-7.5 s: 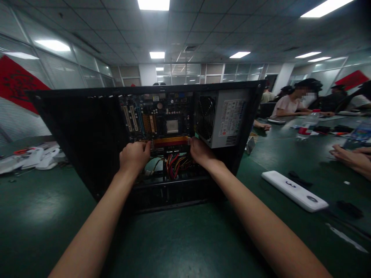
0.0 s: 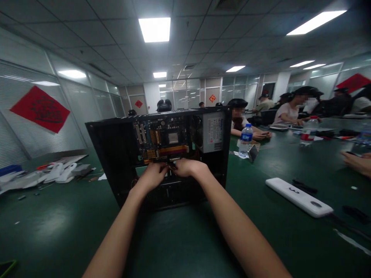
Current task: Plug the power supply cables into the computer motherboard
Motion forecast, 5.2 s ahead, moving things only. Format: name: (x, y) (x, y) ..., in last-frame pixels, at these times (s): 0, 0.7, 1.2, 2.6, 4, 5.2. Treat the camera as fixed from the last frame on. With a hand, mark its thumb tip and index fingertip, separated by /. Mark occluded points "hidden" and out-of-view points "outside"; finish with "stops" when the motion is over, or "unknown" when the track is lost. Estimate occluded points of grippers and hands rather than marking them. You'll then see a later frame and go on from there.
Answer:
left hand: (168, 167)/(169, 171) (170, 169)/(171, 162) (173, 189)/(181, 174) (166, 162)/(168, 151) (173, 174)/(172, 148) (171, 165)/(175, 144)
right hand: (176, 172)/(176, 172) (173, 155)/(177, 160) (173, 152)/(176, 159) (176, 167)/(162, 158) (168, 161)/(160, 159) (173, 159)/(165, 151)

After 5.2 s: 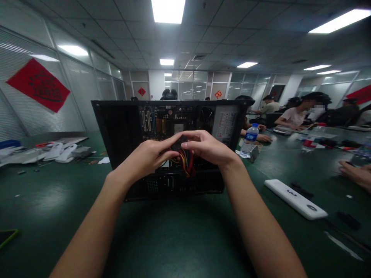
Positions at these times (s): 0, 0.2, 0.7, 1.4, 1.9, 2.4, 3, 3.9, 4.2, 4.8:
multicolored power cable bundle with black connector: (184, 154) (184, 154) (184, 152) (189, 154) (188, 155) (183, 163) (184, 165) (183, 159) (181, 159) (206, 157)
left hand: (177, 155)/(183, 134) (178, 153)/(183, 133) (177, 148)/(181, 130) (183, 150)/(187, 134) (181, 152)/(183, 132) (182, 173)/(187, 149) (183, 171)/(183, 149) (187, 170)/(184, 148) (186, 172)/(180, 149) (216, 174)/(208, 139)
right hand: (181, 148)/(172, 140) (182, 146)/(173, 138) (182, 145)/(173, 135) (187, 150)/(177, 135) (182, 149)/(174, 134) (180, 163)/(169, 129) (173, 166)/(159, 129) (179, 166)/(162, 130) (178, 165)/(160, 130) (214, 166)/(173, 114)

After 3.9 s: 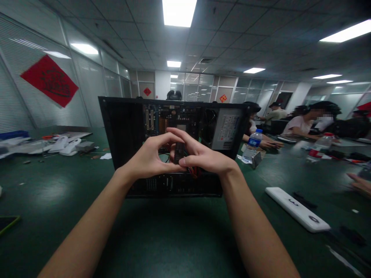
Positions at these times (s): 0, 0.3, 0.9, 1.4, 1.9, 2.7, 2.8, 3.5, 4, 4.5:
multicolored power cable bundle with black connector: (183, 158) (181, 158) (205, 157) (210, 162) (195, 148) (193, 148) (193, 149) (196, 149) (186, 158) (182, 164)
left hand: (187, 170)/(185, 147) (185, 171)/(181, 148) (215, 175)/(209, 139) (217, 175)/(218, 147) (204, 153)/(192, 128) (196, 154)/(190, 132) (195, 155)/(190, 132) (200, 159)/(192, 131) (181, 153)/(193, 147) (175, 154)/(190, 157)
right hand: (179, 164)/(164, 128) (178, 164)/(163, 128) (213, 166)/(175, 113) (217, 173)/(175, 120) (193, 142)/(187, 125) (196, 143)/(189, 144) (197, 144)/(189, 144) (200, 133)/(195, 132) (192, 139)/(182, 136) (178, 158)/(178, 159)

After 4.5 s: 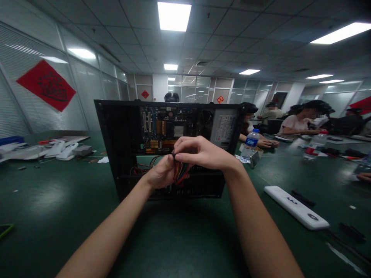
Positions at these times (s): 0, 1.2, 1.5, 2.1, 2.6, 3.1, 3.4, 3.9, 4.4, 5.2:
multicolored power cable bundle with black connector: (179, 166) (181, 159) (184, 158) (184, 159) (183, 159) (184, 157) (185, 158) (186, 156) (187, 155) (187, 152)
left hand: (172, 156)/(188, 159) (180, 146)/(180, 141) (183, 148)/(183, 143) (186, 152)/(186, 144) (181, 151)/(182, 143) (181, 152)/(182, 143) (180, 153)/(182, 145) (183, 150)/(184, 142) (184, 148)/(181, 137) (183, 155)/(188, 156)
right hand: (175, 159)/(175, 161) (178, 145)/(176, 148) (178, 144)/(179, 135) (176, 145)/(177, 143) (176, 147)/(175, 150) (174, 147)/(173, 151) (175, 149)/(174, 153) (177, 144)/(176, 149) (178, 141)/(180, 144) (177, 137)/(179, 141)

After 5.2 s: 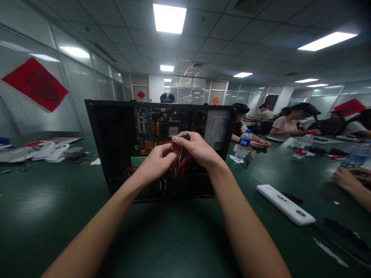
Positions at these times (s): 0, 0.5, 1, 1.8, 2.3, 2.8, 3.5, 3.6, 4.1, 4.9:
multicolored power cable bundle with black connector: (181, 153) (182, 153) (179, 152) (179, 153) (178, 154) (182, 155) (170, 151) (170, 151) (168, 157) (168, 162)
left hand: (177, 156)/(182, 157) (181, 156)/(182, 157) (176, 148)/(178, 156) (178, 149)/(176, 157) (176, 145)/(175, 142) (178, 148)/(178, 136) (168, 141)/(167, 132) (168, 141)/(167, 133) (164, 150)/(168, 144) (162, 162)/(168, 160)
right hand: (170, 138)/(173, 142) (170, 139)/(174, 142) (168, 135)/(171, 139) (168, 135)/(171, 141) (168, 135)/(171, 139) (172, 128)/(171, 133) (176, 140)/(167, 133) (176, 140)/(167, 135) (175, 150)/(171, 145) (177, 155)/(176, 153)

